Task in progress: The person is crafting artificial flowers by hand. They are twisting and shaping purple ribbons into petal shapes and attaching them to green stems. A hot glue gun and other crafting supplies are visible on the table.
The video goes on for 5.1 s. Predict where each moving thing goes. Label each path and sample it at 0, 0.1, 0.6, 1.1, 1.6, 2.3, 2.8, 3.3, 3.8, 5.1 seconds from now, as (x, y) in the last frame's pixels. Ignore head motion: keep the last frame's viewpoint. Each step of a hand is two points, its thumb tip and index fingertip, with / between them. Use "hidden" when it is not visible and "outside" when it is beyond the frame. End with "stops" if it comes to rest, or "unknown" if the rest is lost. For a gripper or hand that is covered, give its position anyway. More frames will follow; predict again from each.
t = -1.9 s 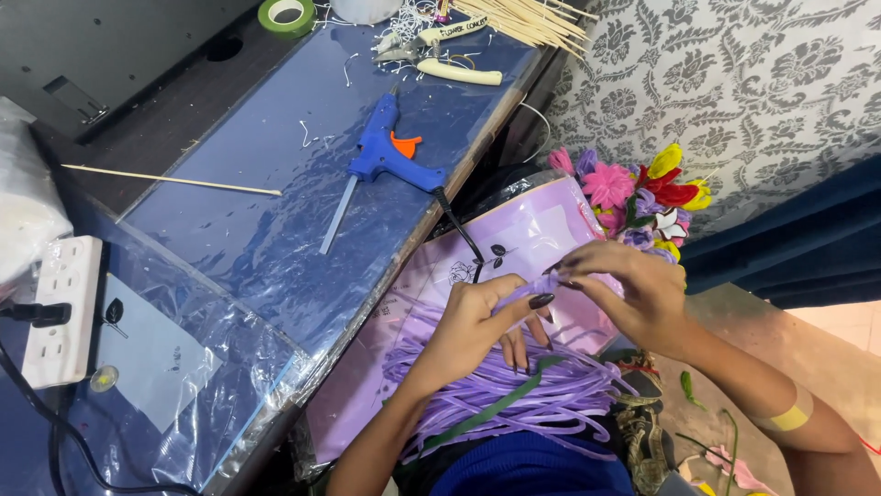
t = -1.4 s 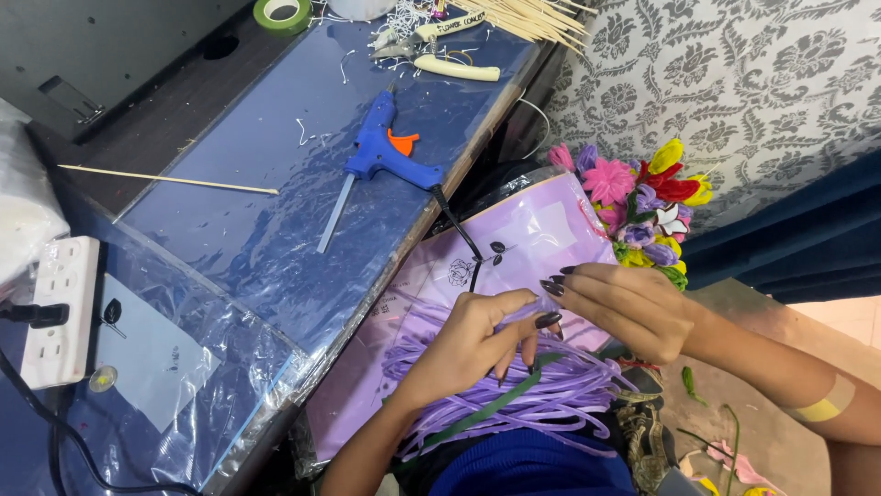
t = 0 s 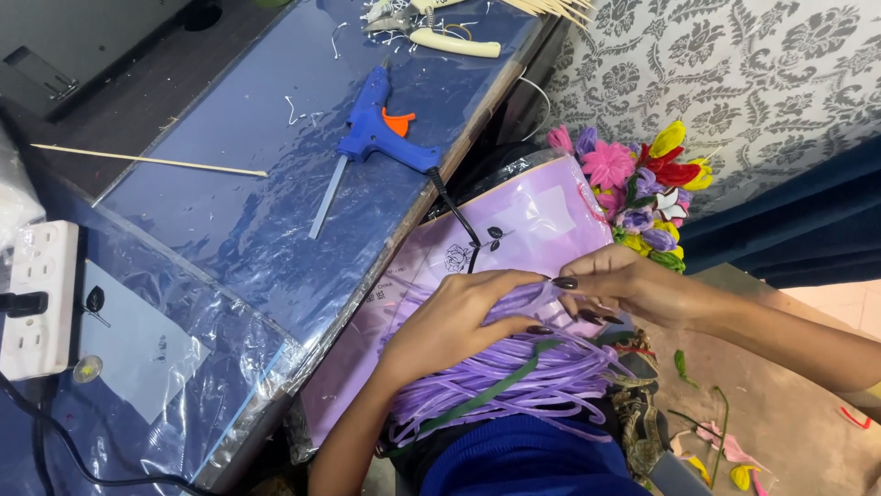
purple pipe-cleaner petal: (524, 299) (524, 299) (520, 301) (521, 298) (534, 326) (539, 311) (495, 258) (508, 263) (510, 260) (499, 273)
left hand: (529, 320)/(543, 280) (527, 324)/(542, 280) (519, 310)/(532, 303) (510, 304)/(525, 302) (524, 337)/(539, 332) (522, 294)/(526, 304) (476, 271)/(485, 273) (487, 266)/(502, 252) (492, 274)/(509, 271) (519, 287)/(520, 282)
right hand: (564, 279)/(568, 314) (565, 282)/(565, 316) (564, 303)/(543, 315) (560, 288)/(566, 290) (618, 271)/(646, 295) (558, 310)/(554, 310) (584, 269)/(598, 265) (511, 257)/(519, 240) (528, 254)/(514, 245) (522, 259)/(521, 259)

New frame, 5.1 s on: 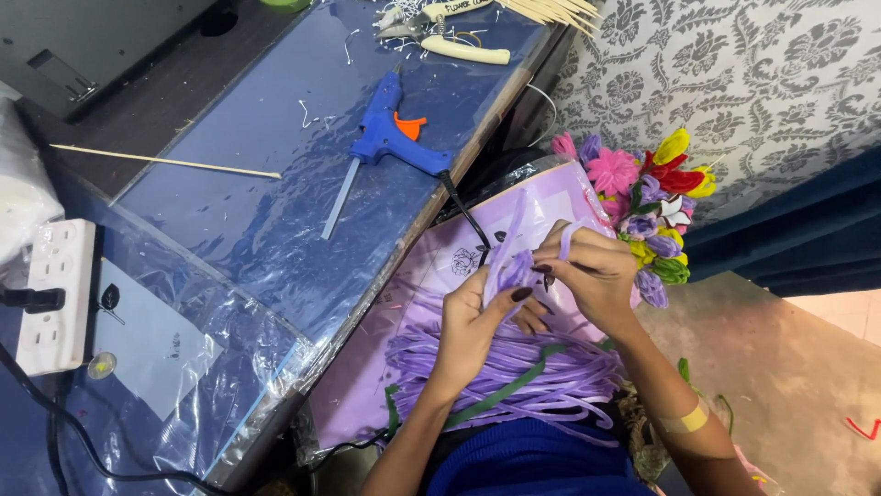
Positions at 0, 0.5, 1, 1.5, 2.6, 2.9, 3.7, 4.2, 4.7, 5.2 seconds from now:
purple pipe-cleaner petal: (509, 274) (502, 270) (508, 271) (519, 280) (528, 282) (520, 275) (509, 278) (500, 279) (497, 282) (504, 276)
left hand: (529, 288)/(530, 284) (512, 284)/(498, 280) (519, 297)/(515, 273) (547, 308)/(533, 337) (517, 309)/(514, 297) (497, 303)/(520, 306) (503, 305)/(516, 306) (503, 316)/(516, 291) (502, 309)/(508, 306) (496, 291)/(521, 297)
right hand: (533, 260)/(532, 260) (528, 264)/(533, 259) (533, 263)/(542, 254) (522, 282)/(530, 256) (532, 263)/(540, 256) (524, 270)/(530, 257) (515, 259)/(515, 254) (525, 256)/(527, 250) (515, 300)/(527, 287) (521, 275)/(524, 279)

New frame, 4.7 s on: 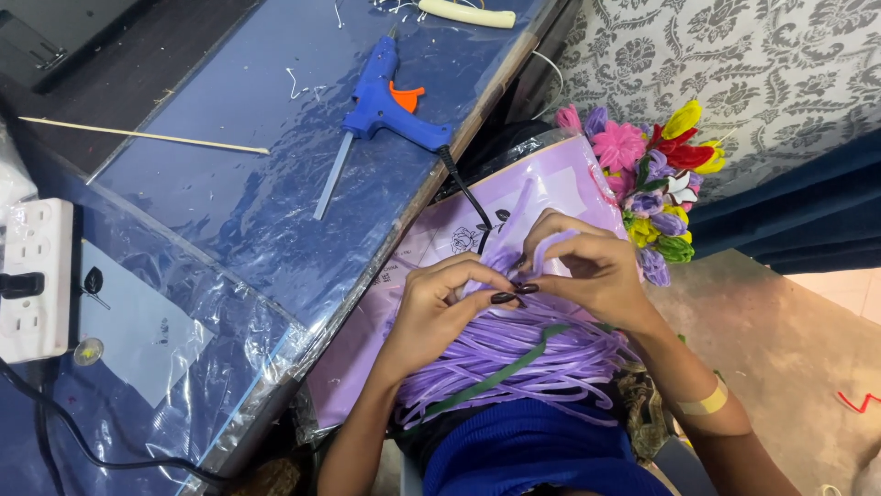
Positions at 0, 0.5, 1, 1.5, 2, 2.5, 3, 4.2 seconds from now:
purple pipe-cleaner petal: (501, 266) (508, 260) (518, 285) (503, 292) (496, 259) (499, 265) (473, 241) (495, 248)
left hand: (505, 294)/(512, 291) (499, 276)/(526, 281) (503, 296)/(535, 323) (496, 315)/(515, 329) (483, 281)/(503, 278) (484, 286)/(500, 278) (453, 254)/(465, 217) (482, 253)/(495, 259)
right hand: (519, 285)/(533, 272) (527, 259)/(530, 263) (523, 267)/(519, 268) (506, 271)/(503, 264) (505, 249)/(489, 217) (497, 266)/(495, 263) (513, 275)/(517, 283) (517, 248)/(503, 256)

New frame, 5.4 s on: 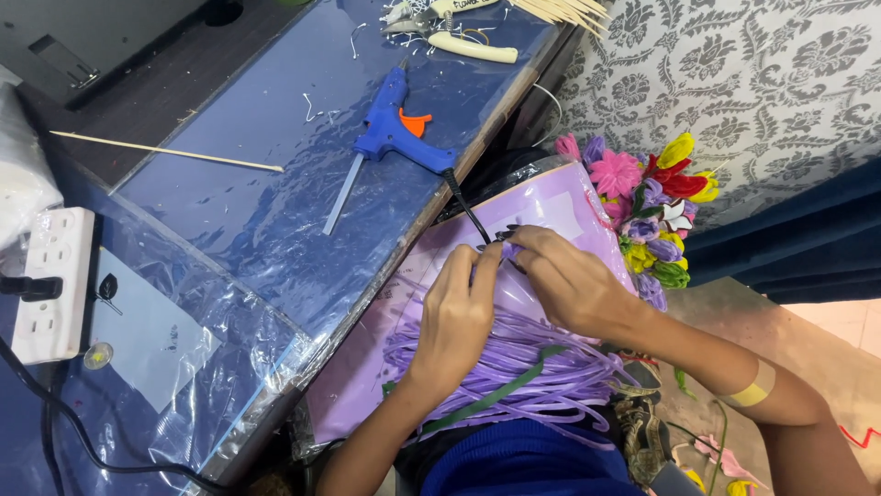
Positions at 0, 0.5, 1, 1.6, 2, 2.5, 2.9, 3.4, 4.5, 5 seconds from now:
purple pipe-cleaner petal: (504, 252) (514, 268) (519, 281) (510, 294) (526, 309) (540, 313) (550, 315) (544, 306) (553, 291) (570, 288)
left hand: (480, 260)/(500, 250) (515, 271)/(511, 265) (514, 278)/(515, 282) (515, 296)/(520, 300) (520, 318)/(533, 308) (509, 309)/(523, 315) (529, 299)/(530, 319) (539, 323)/(542, 322) (540, 303)/(542, 302) (554, 290)/(555, 278)
right hand: (524, 259)/(513, 258) (531, 261)/(524, 269) (525, 263)/(524, 259) (543, 298)/(521, 288) (547, 303)/(539, 299) (561, 315)/(553, 315) (560, 315)/(568, 340) (556, 316)/(551, 299) (569, 284)/(578, 300) (613, 296)/(587, 291)

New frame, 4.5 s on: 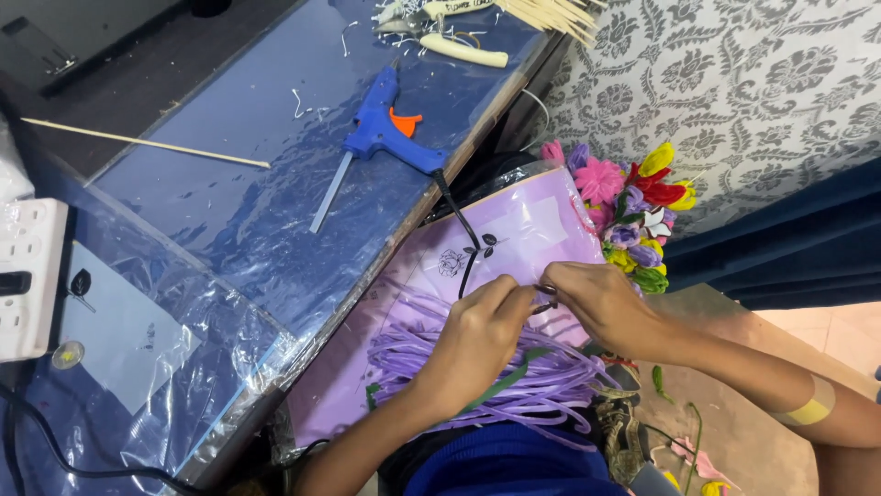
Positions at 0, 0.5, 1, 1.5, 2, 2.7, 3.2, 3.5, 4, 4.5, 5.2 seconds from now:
purple pipe-cleaner petal: (540, 292) (556, 288) (572, 251) (595, 293) (623, 329) (606, 309) (606, 308) (601, 307) (592, 282) (597, 299) (586, 286)
left hand: (527, 304)/(529, 302) (541, 291)/(542, 279) (561, 296)/(539, 217) (581, 318)/(573, 296) (611, 333)/(605, 322) (585, 313)/(594, 298) (594, 319)/(591, 323) (573, 302)/(575, 310) (560, 281)/(569, 294) (562, 288)/(576, 292) (563, 295)/(569, 275)
right hand: (556, 285)/(564, 302) (598, 297)/(573, 292) (563, 308)/(551, 325) (599, 326)/(577, 262) (599, 331)/(607, 326) (618, 309)/(590, 275) (598, 306)/(589, 292) (610, 310)/(609, 290) (588, 302)/(596, 288) (576, 309)/(598, 329) (579, 295)/(572, 301)

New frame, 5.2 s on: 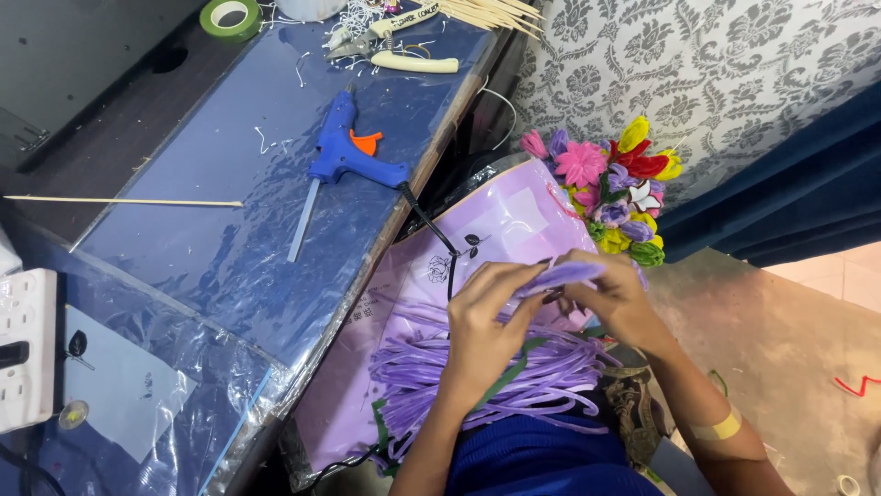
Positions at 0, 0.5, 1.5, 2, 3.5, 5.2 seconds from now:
purple pipe-cleaner petal: (562, 276) (576, 290) (555, 292) (552, 287) (527, 285) (269, 267)
left hand: (540, 288)/(540, 268) (540, 301)/(554, 294) (551, 310)/(552, 312) (518, 294)/(521, 294) (491, 292)/(502, 297) (239, 303)/(209, 294)
right hand: (558, 286)/(552, 293) (554, 295)/(525, 264) (571, 291)/(538, 269) (595, 285)/(559, 228) (541, 259)/(529, 272) unknown

